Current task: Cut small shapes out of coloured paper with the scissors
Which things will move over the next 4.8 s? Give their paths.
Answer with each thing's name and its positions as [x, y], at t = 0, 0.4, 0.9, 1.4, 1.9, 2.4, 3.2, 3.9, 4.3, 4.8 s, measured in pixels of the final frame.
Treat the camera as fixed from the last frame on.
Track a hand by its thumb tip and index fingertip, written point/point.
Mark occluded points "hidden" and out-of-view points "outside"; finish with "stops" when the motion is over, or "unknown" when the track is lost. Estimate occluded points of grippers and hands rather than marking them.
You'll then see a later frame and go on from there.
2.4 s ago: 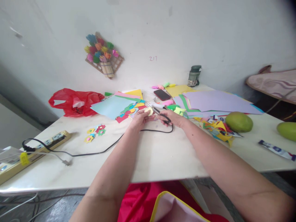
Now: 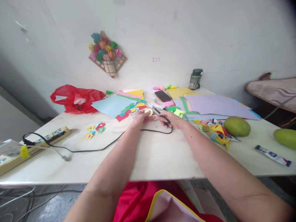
black-handled scissors: [159, 115] [159, 115] [159, 115] [166, 112] [165, 108] [164, 107] [162, 112] stops
small pale yellow paper piece: [149, 112] [149, 112] [148, 112] [151, 113] [156, 112] [156, 113] [150, 111] stops
right hand: [153, 119]/[161, 121] [154, 119]/[161, 121] [154, 120]/[162, 121] [163, 118]/[170, 119] [157, 113]/[162, 112] [154, 112]/[160, 110] [157, 116]/[163, 118] [158, 119]/[163, 121] stops

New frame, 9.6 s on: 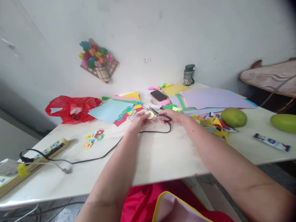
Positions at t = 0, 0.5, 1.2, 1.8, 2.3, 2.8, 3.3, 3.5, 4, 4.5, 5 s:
black-handled scissors: [158, 115] [158, 114] [159, 114] [159, 115] [158, 115] [158, 114] [162, 108] [162, 108] [160, 108] [163, 105] [160, 107]
left hand: [151, 114]/[150, 115] [153, 113]/[149, 116] [152, 113]/[150, 115] [152, 113]/[148, 115] [152, 113]/[148, 115] [152, 112]/[148, 115] [154, 114]/[149, 115] [156, 116]/[152, 115] stops
right hand: [155, 119]/[160, 121] [154, 119]/[160, 120] [154, 119]/[160, 121] [155, 119]/[160, 121] [154, 120]/[158, 121] [153, 121]/[158, 121] [158, 116]/[161, 113] [158, 116]/[159, 110] [156, 116]/[157, 110] [158, 113]/[159, 108] [156, 116]/[158, 110]

